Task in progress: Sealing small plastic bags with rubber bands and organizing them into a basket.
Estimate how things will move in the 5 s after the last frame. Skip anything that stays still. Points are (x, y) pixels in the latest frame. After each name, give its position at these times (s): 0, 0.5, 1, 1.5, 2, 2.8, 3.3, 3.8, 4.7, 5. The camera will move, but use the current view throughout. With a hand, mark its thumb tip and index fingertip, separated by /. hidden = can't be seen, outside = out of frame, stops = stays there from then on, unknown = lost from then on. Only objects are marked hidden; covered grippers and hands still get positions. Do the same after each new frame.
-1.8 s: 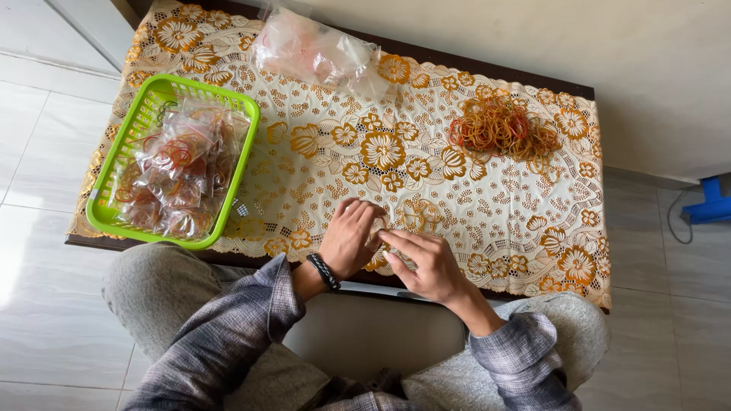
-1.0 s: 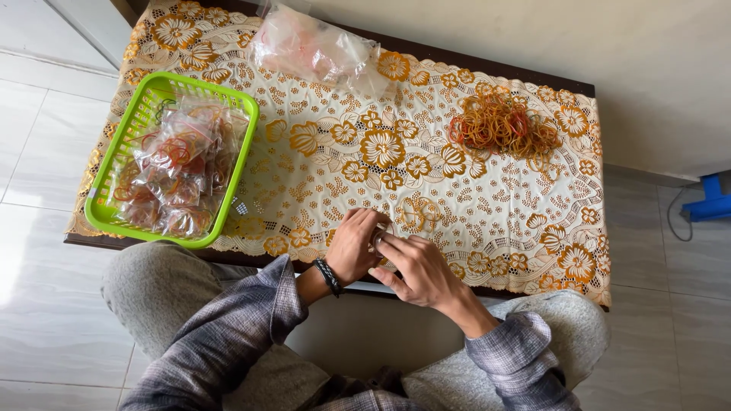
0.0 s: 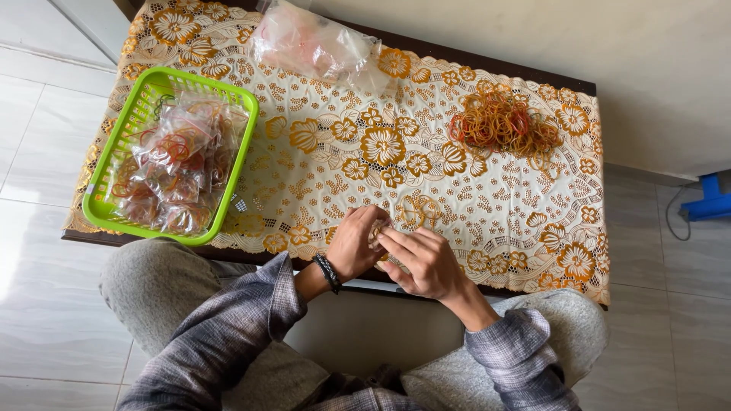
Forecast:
small clear zip bag: (376, 235) (379, 237) (370, 225) (366, 222) (368, 222) (372, 222) (375, 232) stops
yellow rubber band: hidden hidden (430, 207) (430, 207) (428, 206) (385, 216) (374, 231) hidden hidden hidden
left hand: (387, 246)/(387, 223) (389, 244)/(391, 227) (388, 234)/(383, 212) (391, 228)/(375, 208) (389, 231)/(379, 211) (383, 230)/(375, 210) (376, 237)/(385, 218) (386, 246)/(387, 226) (392, 247)/(390, 222) (391, 249)/(390, 224)
right hand: (382, 266)/(373, 238) (402, 261)/(386, 242) (439, 212)/(447, 199) (442, 204)/(440, 204) (433, 203)/(432, 198) (397, 247)/(388, 210) (377, 266)/(366, 238) (379, 263)/(375, 241) (389, 259)/(375, 236) (384, 257)/(372, 232)

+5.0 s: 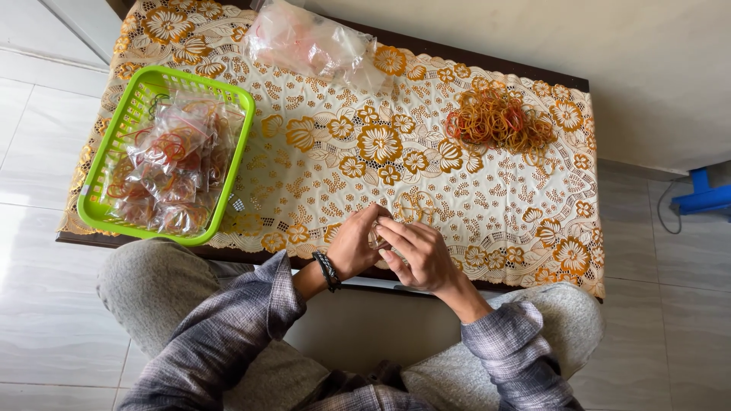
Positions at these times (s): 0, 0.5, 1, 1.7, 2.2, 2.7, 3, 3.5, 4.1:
small clear zip bag: (376, 234) (371, 220) (370, 220) (371, 219) (378, 229) (378, 228) (377, 225) (377, 225) (385, 236)
yellow rubber band: hidden (419, 210) (419, 210) (411, 214) (390, 224) (387, 227) (385, 227) (381, 230) hidden
left hand: (392, 245)/(390, 221) (387, 229)/(383, 208) (385, 227)/(381, 207) (384, 227)/(380, 207) (384, 238)/(385, 215) (385, 239)/(385, 216) (384, 233)/(383, 212) (383, 233)/(383, 211) (383, 254)/(392, 230)
right hand: (386, 253)/(373, 229) (434, 205)/(435, 195) (424, 233)/(422, 210) (422, 221)/(415, 214) (404, 230)/(394, 224) (400, 230)/(392, 227) (397, 237)/(390, 235) (390, 249)/(384, 233) (368, 270)/(383, 255)

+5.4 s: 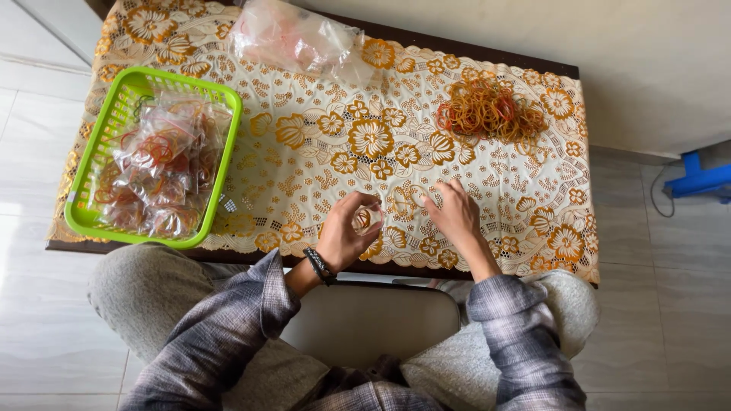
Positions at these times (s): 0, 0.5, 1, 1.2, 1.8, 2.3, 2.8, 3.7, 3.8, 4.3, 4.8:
small clear zip bag: (365, 218) (365, 218) (362, 212) (367, 217) (375, 236) stops
yellow rubber band: (418, 195) (421, 192) (398, 209) (385, 219) (374, 239) (375, 237) hidden hidden hidden hidden hidden
left hand: (379, 225)/(379, 206) (374, 225)/(374, 203) (371, 218)/(368, 197) (374, 223)/(372, 202) (377, 242)/(387, 220) (384, 245)/(387, 221) (382, 237)/(382, 216) stops
right hand: (426, 196)/(436, 189) (428, 195)/(426, 193) (406, 221)/(399, 217) (399, 224)/(392, 224) (377, 245)/(372, 239) (379, 243)/(374, 238) (389, 244)/(383, 232) (390, 248)/(389, 240) (386, 251)/(381, 237) (388, 244)/(380, 235) (376, 243)/(383, 240)

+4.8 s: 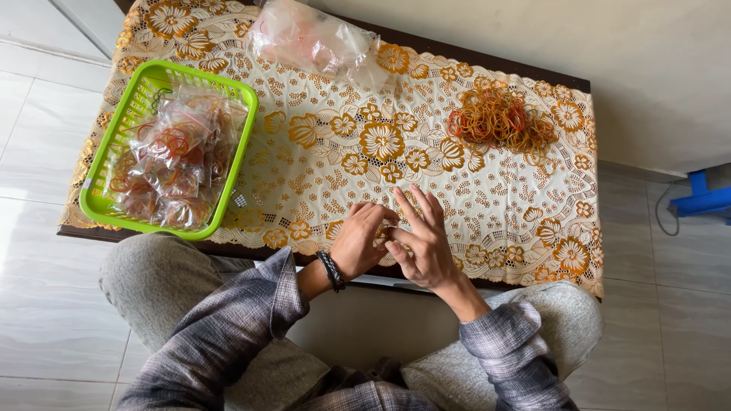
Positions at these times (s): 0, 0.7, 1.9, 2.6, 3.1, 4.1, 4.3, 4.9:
small clear zip bag: (386, 233) (385, 230) (368, 215) (372, 216) (378, 225) (379, 232) (381, 235) (372, 218)
yellow rubber band: hidden hidden (416, 201) (399, 220) (382, 223) (378, 232) hidden hidden
left hand: (390, 241)/(395, 222) (391, 238)/(394, 219) (380, 221)/(378, 200) (377, 223)/(378, 201) (380, 229)/(387, 210) (381, 242)/(387, 219) (382, 245)/(391, 222) (379, 224)/(380, 207)
right hand: (386, 244)/(392, 242) (404, 244)/(399, 237) (426, 201)/(422, 198) (403, 236)/(397, 231) (399, 240)/(383, 232) (388, 264)/(382, 237) (377, 269)/(378, 248) (426, 208)/(431, 198)

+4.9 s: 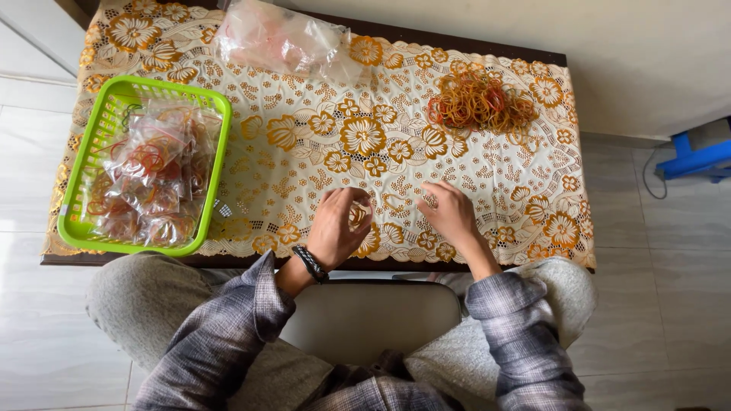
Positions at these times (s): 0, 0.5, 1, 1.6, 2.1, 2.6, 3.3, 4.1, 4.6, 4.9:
small clear zip bag: (360, 213) (359, 216) (359, 215) (366, 223) (372, 237) (373, 228) (389, 233) stops
yellow rubber band: (396, 204) (392, 205) (404, 196) (374, 222) hidden hidden hidden hidden hidden hidden
left hand: (368, 219)/(367, 201) (366, 221)/(366, 203) (367, 222)/(366, 201) (370, 231)/(373, 207) (374, 248)/(381, 222) (389, 230)/(388, 210) (393, 230)/(387, 218) (375, 212)/(378, 215) (371, 211)/(373, 216) (379, 213)/(377, 219)
right hand: (414, 197)/(418, 187) (401, 208)/(406, 205) (414, 198)/(410, 193) (381, 229)/(373, 227) (363, 259)/(372, 252) (404, 226)/(396, 206) (409, 213)/(402, 214) (405, 219)/(400, 220) (403, 215)/(396, 218) (401, 215)/(392, 219)

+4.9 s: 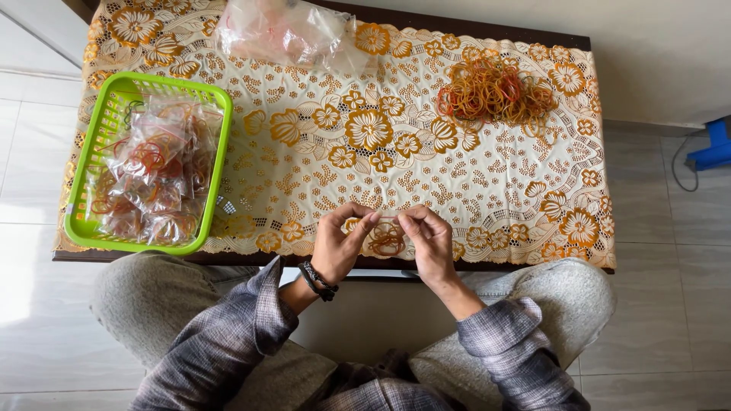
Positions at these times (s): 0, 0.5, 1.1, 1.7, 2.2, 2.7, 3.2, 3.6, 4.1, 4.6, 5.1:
small clear zip bag: (386, 235) (384, 237) (383, 241) (382, 242) (381, 238) (383, 242) (379, 253) (379, 252) (379, 252) (379, 253) (378, 245)
left hand: (379, 214)/(378, 220) (381, 220)/(379, 220) (385, 223)/(383, 229) (381, 222)/(382, 232) (377, 217)/(377, 225) (374, 222)/(372, 219) (373, 230)/(373, 232) (373, 231)/(374, 233) (373, 231)/(373, 233) (373, 230)/(373, 233) (362, 216)/(373, 226)
right hand: (402, 216)/(394, 220) (396, 220)/(391, 224) (390, 225)/(384, 229) (386, 229)/(383, 230) (394, 225)/(391, 228) (394, 229)/(389, 232) (384, 241)/(383, 244) (384, 242)/(383, 246) (384, 242)/(382, 246) (383, 242)/(382, 245) (392, 227)/(390, 231)

